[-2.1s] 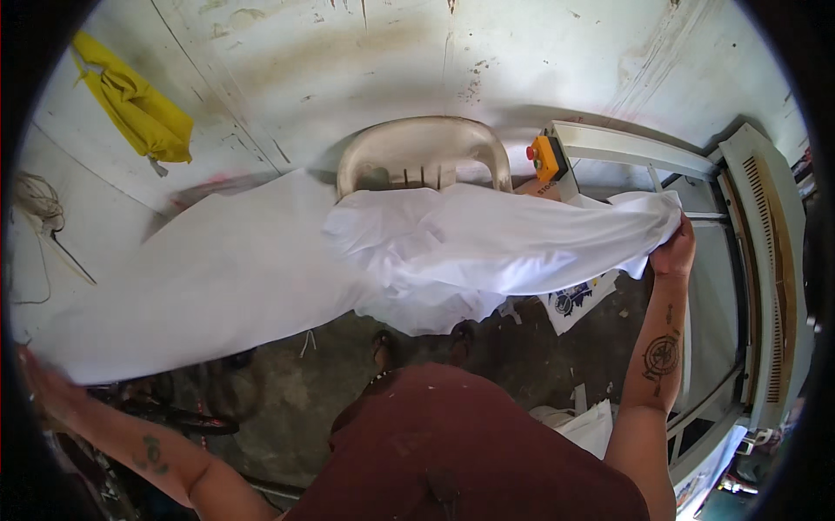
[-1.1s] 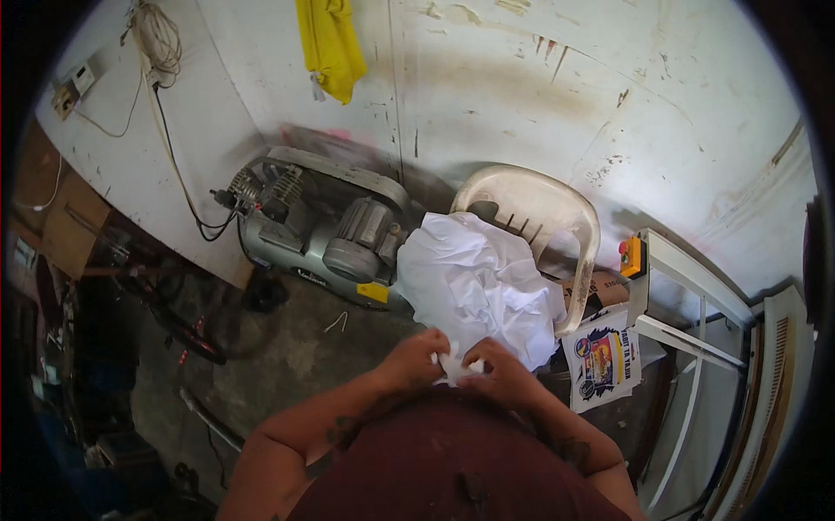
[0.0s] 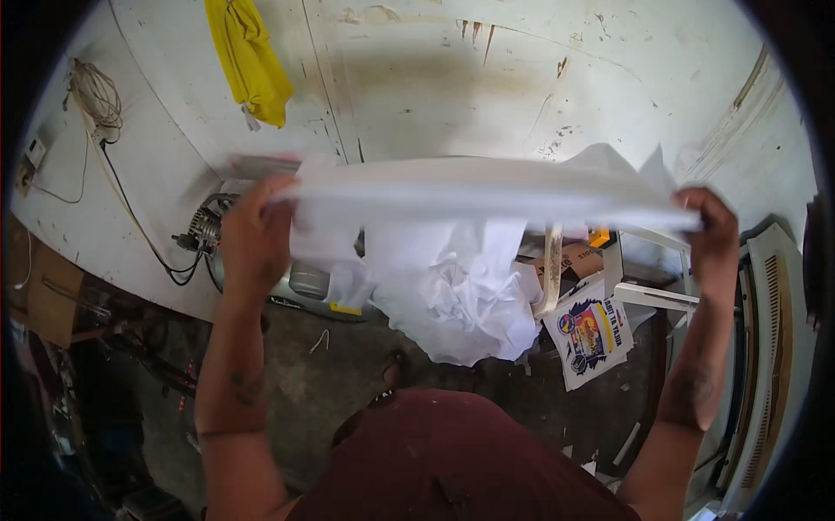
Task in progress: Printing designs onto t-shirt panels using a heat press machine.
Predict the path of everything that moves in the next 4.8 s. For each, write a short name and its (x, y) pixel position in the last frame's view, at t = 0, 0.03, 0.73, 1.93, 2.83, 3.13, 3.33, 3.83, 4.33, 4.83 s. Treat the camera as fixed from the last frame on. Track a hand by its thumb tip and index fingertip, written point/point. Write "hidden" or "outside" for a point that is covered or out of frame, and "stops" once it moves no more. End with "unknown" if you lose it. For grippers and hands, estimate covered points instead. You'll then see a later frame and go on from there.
white t-shirt fabric panel: (476, 195) (481, 209) (438, 286) (474, 184) (452, 283) stops
left hand: (290, 195)/(297, 177) (297, 219)/(304, 201) (358, 378)/(360, 354) (358, 97)/(346, 86) (357, 372)/(356, 365) (330, 361)/(329, 357) (382, 335)/(378, 328) (445, 334)/(441, 328) (432, 336)/(429, 331) (430, 338)/(426, 332)
right hand: (678, 212)/(670, 189) (672, 245)/(665, 221) (420, 368)/(413, 350) (671, 206)/(670, 190) (507, 406)/(513, 399) (534, 409)/(535, 409) (554, 389)/(551, 391) (558, 380)/(552, 381) (550, 380)/(545, 382) (555, 381)/(552, 381)

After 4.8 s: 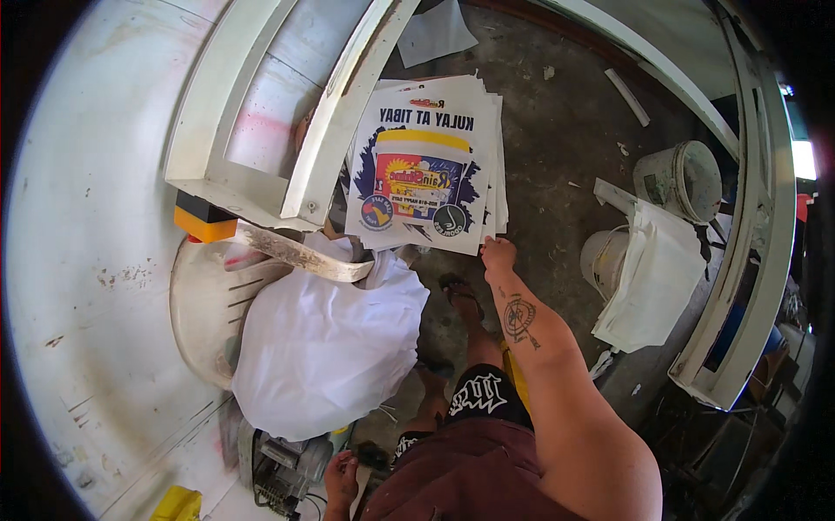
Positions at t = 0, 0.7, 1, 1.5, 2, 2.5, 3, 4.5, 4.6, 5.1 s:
printed transfer paper sheet: (652, 279) (652, 279) (652, 279) (652, 279) (679, 291) (689, 309) (586, 456) outside outside outside
left hand: (354, 461)/(350, 455) (336, 458)/(333, 449) (327, 444)/(324, 435) (392, 373)/(390, 357) (380, 369)/(378, 357) (448, 370)/(441, 349) (516, 375)/(511, 341) (317, 500)/(315, 469) (339, 501)/(322, 473) outside/(471, 512)
right hand: (485, 236)/(485, 240) (486, 353)/(491, 356) (509, 359)/(512, 361) (593, 335)/(594, 336) (594, 346)/(595, 348) (590, 341)/(597, 336) (546, 390)/(546, 329) outside/(445, 502) outside/(477, 510) outside

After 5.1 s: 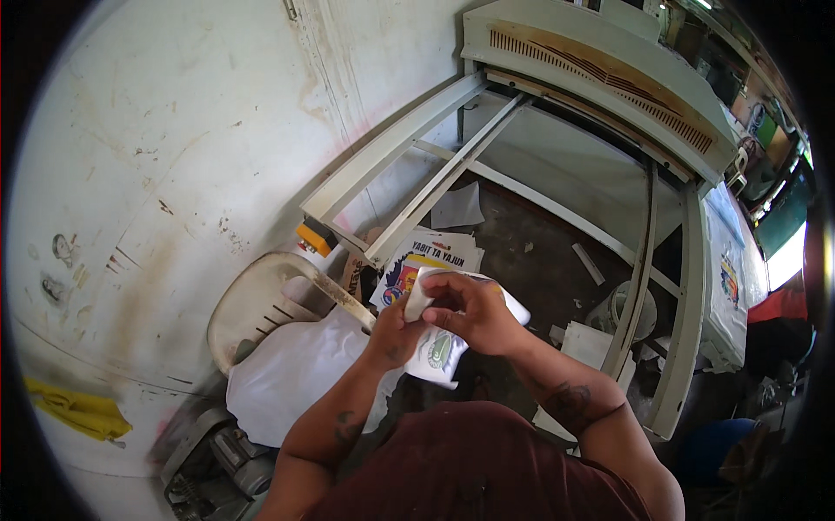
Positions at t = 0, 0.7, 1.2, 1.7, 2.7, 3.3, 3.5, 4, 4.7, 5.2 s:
printed transfer paper sheet: (444, 332) (371, 288) (398, 274) (439, 275) (420, 300) (429, 289) (429, 297) (421, 298) (429, 293) (404, 308)
left hand: (436, 318)/(436, 294) (303, 301)/(303, 271) (296, 322)/(340, 294) (368, 293)/(407, 268) (383, 280)/(419, 278) (387, 292)/(407, 270) (393, 282)/(414, 270) (392, 291)/(413, 274) (417, 294)/(416, 281) (381, 282)/(392, 270)
right hand: (432, 317)/(431, 290) (473, 272)/(488, 243) (436, 280)/(455, 259) (448, 254)/(458, 246) (450, 301)/(418, 304) (445, 293)/(429, 268) (428, 287)/(436, 263) (429, 293)/(431, 274) (424, 309)/(438, 287) (425, 315)/(428, 300)

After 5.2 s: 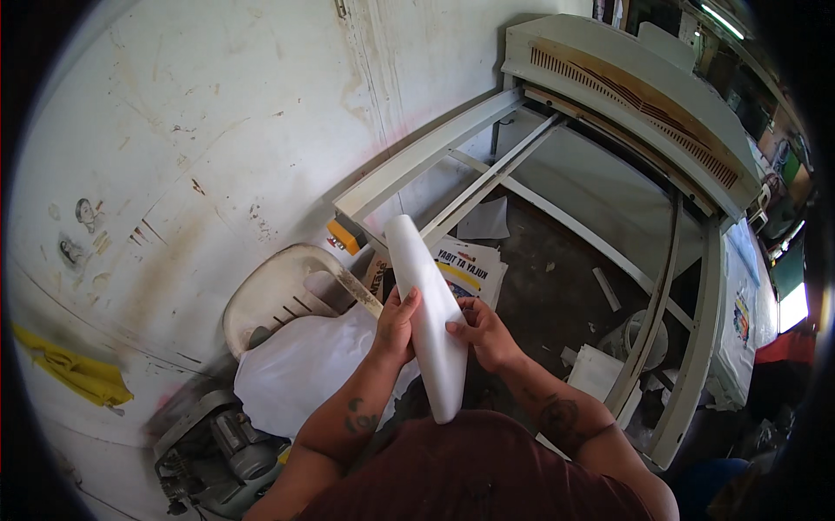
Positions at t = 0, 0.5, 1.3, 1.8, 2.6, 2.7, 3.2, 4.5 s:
printed transfer paper sheet: (428, 315) (416, 303) (377, 284) (372, 270) (381, 267) (378, 263) (378, 271) (371, 277)
left hand: (413, 288)/(422, 277) (387, 279)/(414, 273) (369, 266)/(371, 252) (368, 256)/(373, 242) (400, 270)/(405, 272) (392, 271)/(399, 264) (400, 261)/(401, 269) (388, 263)/(389, 274)
right hand: (450, 323)/(454, 309) (440, 339)/(427, 335) (439, 357)/(439, 328) (421, 383)/(418, 361) (427, 360)/(426, 356) (427, 362)/(424, 365) (438, 356)/(432, 323) (438, 361)/(427, 320)

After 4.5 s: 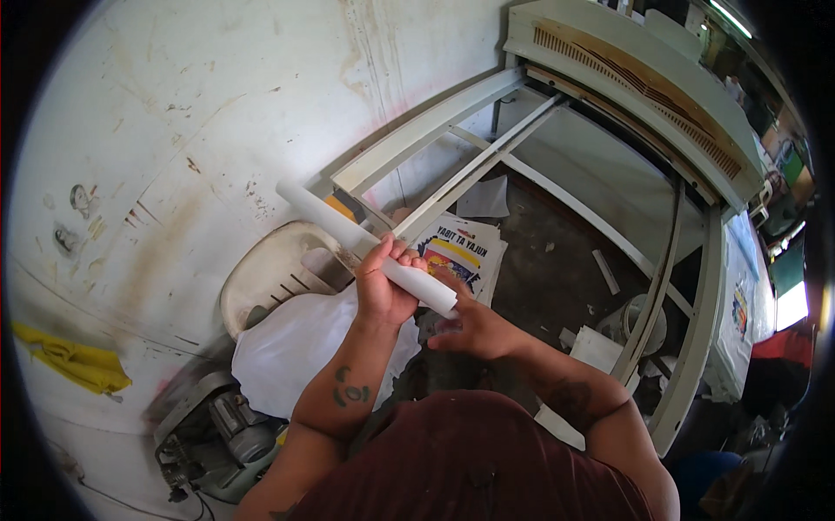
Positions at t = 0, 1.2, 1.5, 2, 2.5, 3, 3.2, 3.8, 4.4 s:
printed transfer paper sheet: (369, 250) (371, 230) (374, 240) (377, 247) (376, 235) (369, 238) (371, 244) (337, 239) (375, 258)
left hand: (387, 235)/(388, 247) (375, 222)/(386, 231) (388, 223)/(396, 239) (382, 233)/(399, 258) (372, 223)/(392, 248) (374, 224)/(393, 253) (379, 228)/(397, 258) (333, 215)/(354, 237) (372, 236)/(393, 262)
right hand: (438, 337)/(426, 294) (436, 360)/(415, 328) (437, 363)/(437, 337) (444, 340)/(442, 319) (442, 349)/(433, 318) (449, 361)/(431, 328) (456, 343)/(457, 325) (446, 341)/(437, 305) (452, 328)/(448, 318)

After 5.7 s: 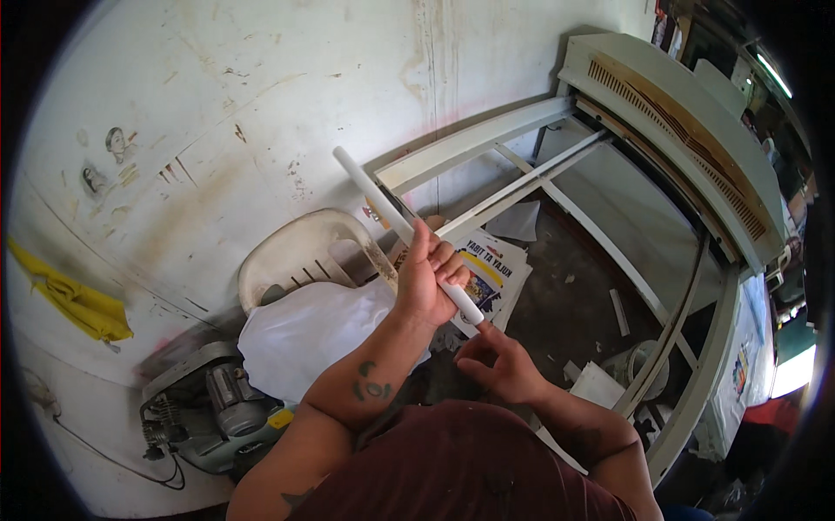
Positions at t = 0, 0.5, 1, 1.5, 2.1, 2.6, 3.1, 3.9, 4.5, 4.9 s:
printed transfer paper sheet: (408, 236) (408, 241) (402, 249) (402, 246) (405, 229) (400, 232) (415, 242) (461, 239) (549, 222) (561, 123)
left hand: (412, 222)/(428, 252) (414, 226)/(429, 255) (407, 230)/(422, 256) (408, 228)/(421, 255) (405, 213)/(418, 244) (401, 214)/(413, 246) (403, 222)/(414, 246) (464, 223)/(469, 250) (527, 222)/(511, 214) (509, 108)/(507, 103)
right hand: (474, 363)/(467, 330) (468, 367)/(466, 318) (485, 339)/(473, 311) (486, 340)/(473, 314) (474, 346)/(465, 312) (464, 348)/(461, 313) (471, 339)/(462, 306) (504, 342)/(499, 317) (549, 232)/(542, 216) (534, 118)/(526, 101)

